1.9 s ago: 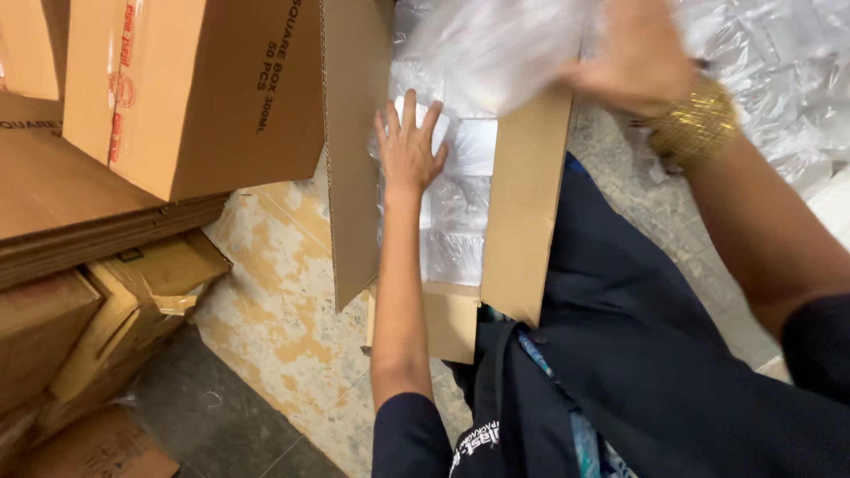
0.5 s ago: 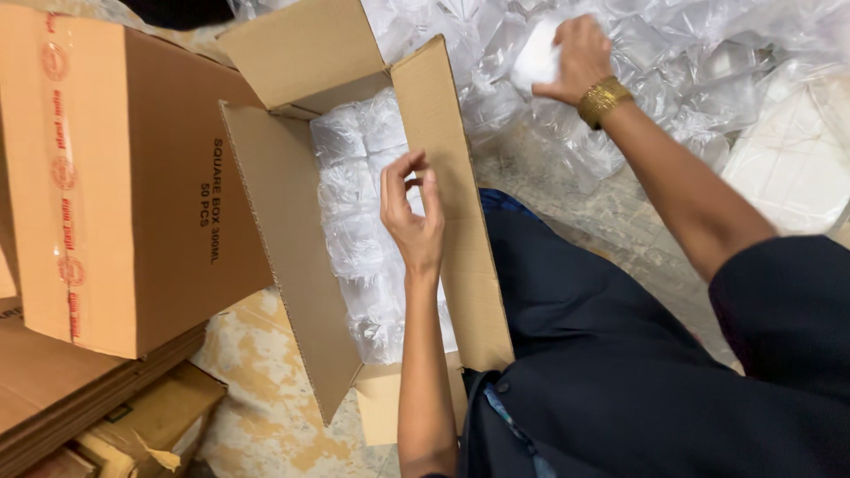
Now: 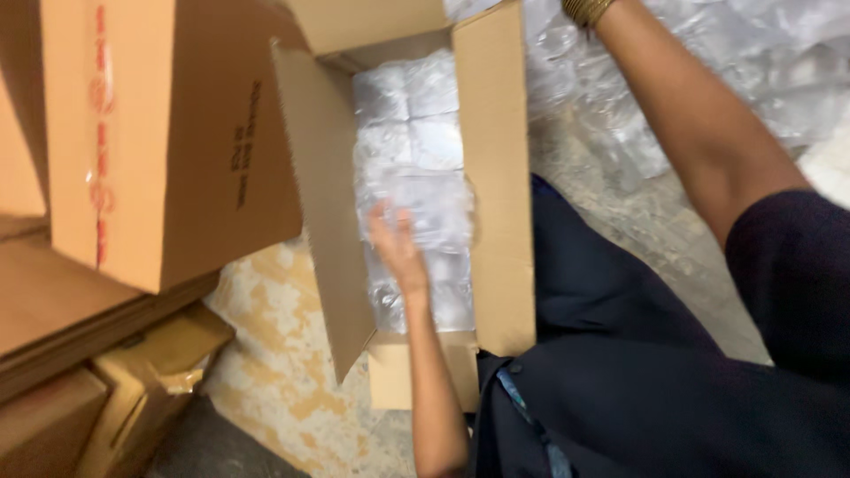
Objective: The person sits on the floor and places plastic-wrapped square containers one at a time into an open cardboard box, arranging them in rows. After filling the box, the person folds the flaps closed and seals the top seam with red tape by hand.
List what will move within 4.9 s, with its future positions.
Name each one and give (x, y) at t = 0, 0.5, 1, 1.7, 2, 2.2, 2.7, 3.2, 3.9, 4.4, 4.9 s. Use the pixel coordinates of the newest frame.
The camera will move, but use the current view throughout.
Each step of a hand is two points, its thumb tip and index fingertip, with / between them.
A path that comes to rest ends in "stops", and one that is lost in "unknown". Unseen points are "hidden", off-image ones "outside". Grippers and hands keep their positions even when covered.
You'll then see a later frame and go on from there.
plastic-wrapped square container: (422, 212) (396, 212) (386, 209) hidden hidden hidden hidden hidden hidden hidden hidden
plastic-wrapped square container: hidden (391, 61) (382, 144) (378, 125) (375, 148) hidden hidden hidden hidden hidden hidden
plastic-wrapped square container: hidden hidden hidden (552, 36) (409, 113) (392, 139) (389, 146) (379, 153) (379, 153) (379, 153) hidden
plastic-wrapped square container: hidden hidden hidden hidden hidden hidden (683, 72) (543, 172) (410, 269) (417, 241) (387, 203)
plastic-wrapped square container: hidden hidden hidden hidden hidden hidden hidden hidden (405, 78) (421, 80) (358, 115)
left hand: (402, 208)/(384, 198) (460, 200)/(438, 172) (463, 223)/(428, 185) (415, 139)/(393, 103) (397, 159)/(381, 120) (412, 157)/(384, 121) (408, 158)/(376, 133) (540, 157)/(477, 97) (390, 297)/(356, 283) (396, 258)/(366, 245) (375, 210)/(343, 191)

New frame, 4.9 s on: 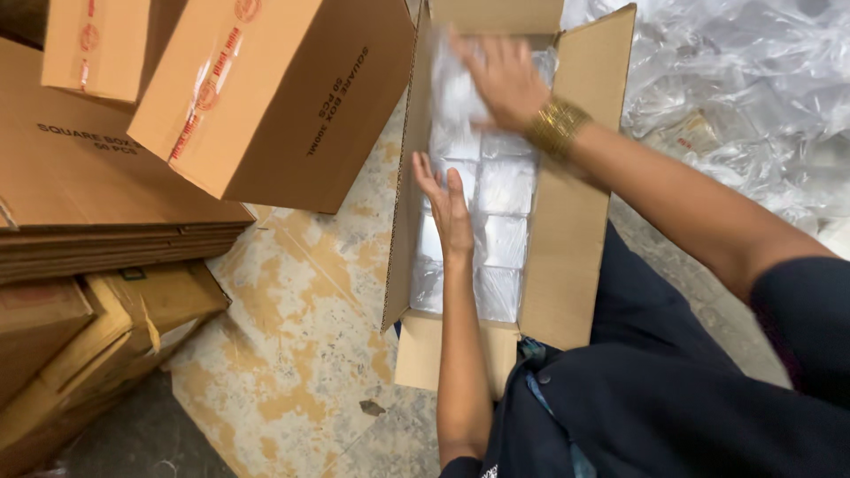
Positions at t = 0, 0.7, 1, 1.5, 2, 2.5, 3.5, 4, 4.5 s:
plastic-wrapped square container: hidden hidden (778, 151) (718, 161) (464, 215) (442, 279) (467, 287) (467, 287) hidden
plastic-wrapped square container: hidden hidden (758, 169) (758, 169) (672, 197) (613, 166) hidden hidden hidden
plastic-wrapped square container: hidden hidden hidden hidden hidden hidden hidden (768, 59) (495, 164)
left hand: (454, 176)/(419, 160) (449, 274)/(434, 257) (464, 259)/(452, 242) (568, 186)/(568, 173) (447, 239)/(410, 219) (460, 272)/(451, 251) (512, 189)/(509, 175) (685, 140)/(644, 83) (375, 241)/(358, 206)
right hand: (467, 135)/(444, 40) (429, 132)/(443, 76) (644, 116)/(645, 101) (671, 166)/(757, 123) (628, 202)/(680, 158) (572, 207)/(579, 171) (790, 90)/(812, 105) (760, 84)/(777, 59) (704, 138)/(747, 157)

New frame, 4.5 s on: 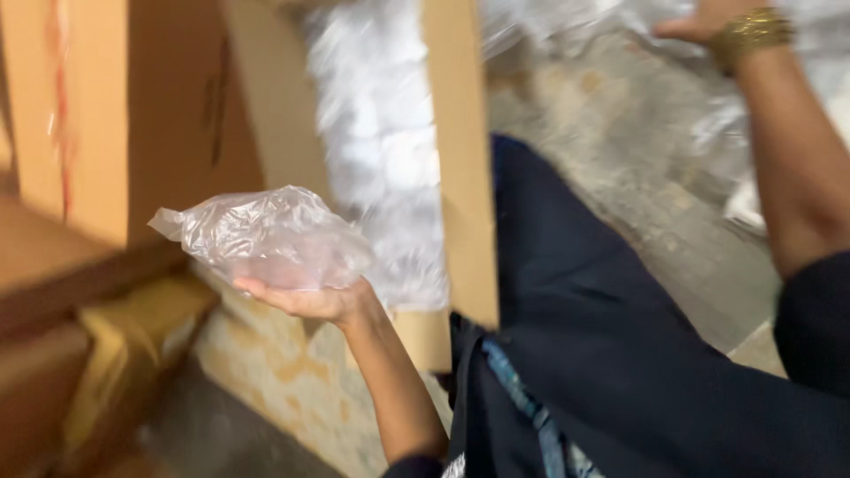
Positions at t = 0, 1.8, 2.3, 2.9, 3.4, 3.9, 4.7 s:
plastic-wrapped square container: (266, 239) (441, 214) (441, 214) (441, 214) hidden hidden hidden
plastic-wrapped square container: hidden hidden hidden (688, 90) (370, 237) (320, 253) (361, 280)
plastic-wrapped square container: hidden hidden (654, 218) (654, 218) (654, 218) (642, 214) (382, 152)
left hand: (246, 281)/(237, 237) (362, 237)/(329, 226) (372, 231)/(342, 223) (468, 213)/(439, 188) (356, 251)/(342, 207) (304, 268)/(265, 262) (360, 294)/(324, 293)

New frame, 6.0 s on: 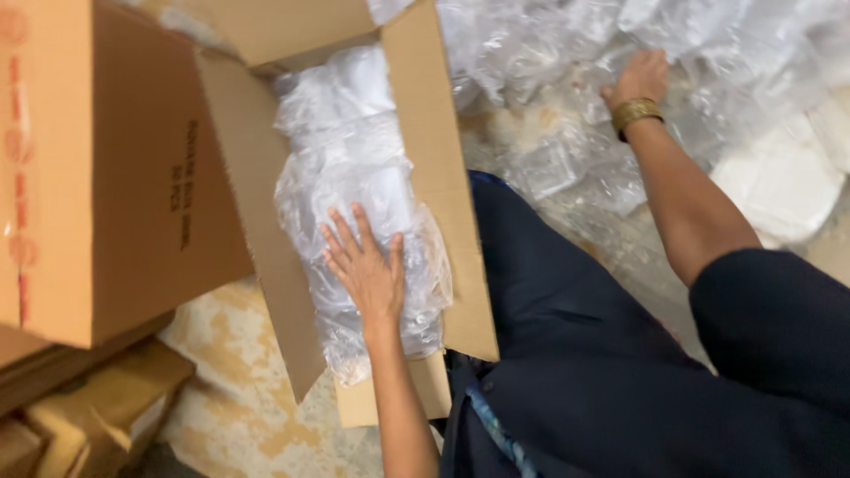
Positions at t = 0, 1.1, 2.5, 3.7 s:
plastic-wrapped square container: (352, 252) (332, 283) stops
plastic-wrapped square container: (631, 73) (384, 252) hidden (315, 104)
left hand: (399, 235)/(353, 205) (392, 309)/(352, 239) (317, 321)/(289, 293) (408, 264)/(355, 243)
right hand: (595, 76)/(646, 29) (408, 237)/(390, 200) unknown

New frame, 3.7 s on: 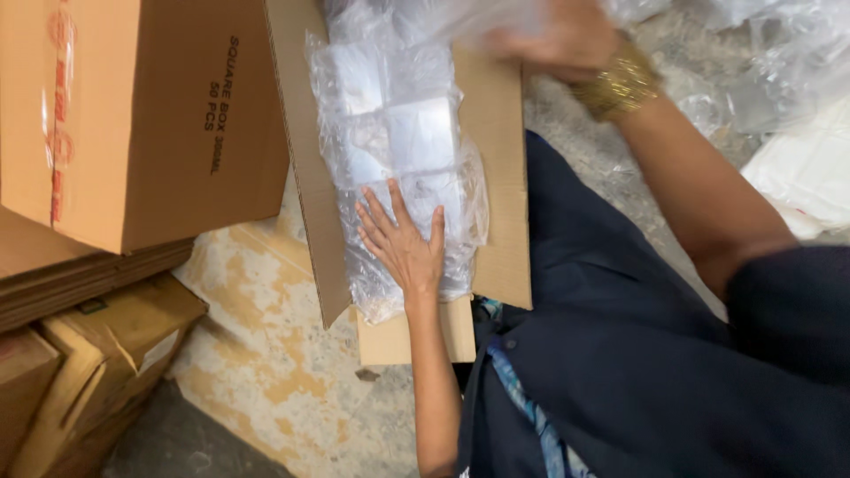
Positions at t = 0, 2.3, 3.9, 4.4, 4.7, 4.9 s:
long cardboard box with flaps: (405, 159) (405, 159) (404, 132) (399, 138) (401, 142) (403, 148)
plastic-wrapped square container: (471, 19) (398, 244) (397, 229) stops
left hand: (441, 210)/(389, 182) (359, 251)/(347, 239) (442, 262)/(390, 250) (342, 165)/(291, 168) (345, 163)/(303, 153) (333, 164)/(316, 148)

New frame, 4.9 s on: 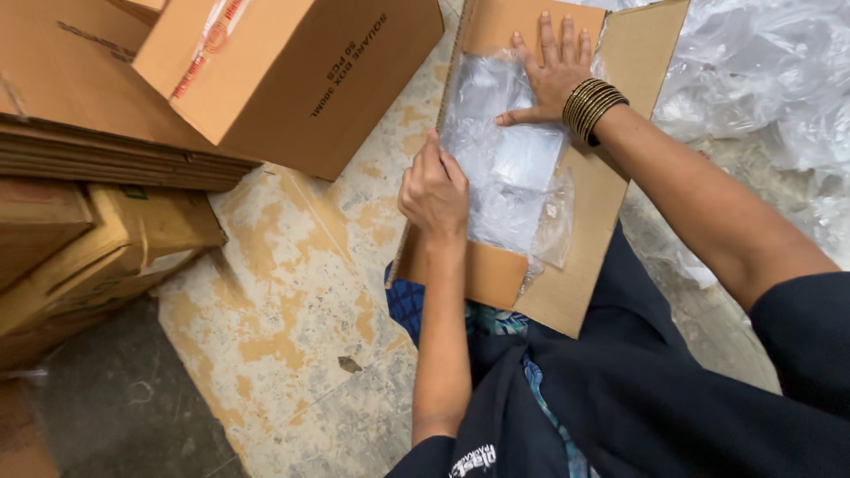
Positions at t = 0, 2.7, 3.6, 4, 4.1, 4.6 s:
long cardboard box with flaps: (505, 159) (434, 121) (429, 121) (438, 126) (441, 128) (434, 122)
left hand: (440, 148)/(431, 131) (391, 189)/(360, 167) (381, 80)/(365, 93) (384, 95)/(371, 105) (384, 101)/(375, 115) (372, 99)/(366, 114)
right hand: (495, 130)/(513, 27) (442, 35)/(457, 28) (428, 110)/(420, 82) unknown

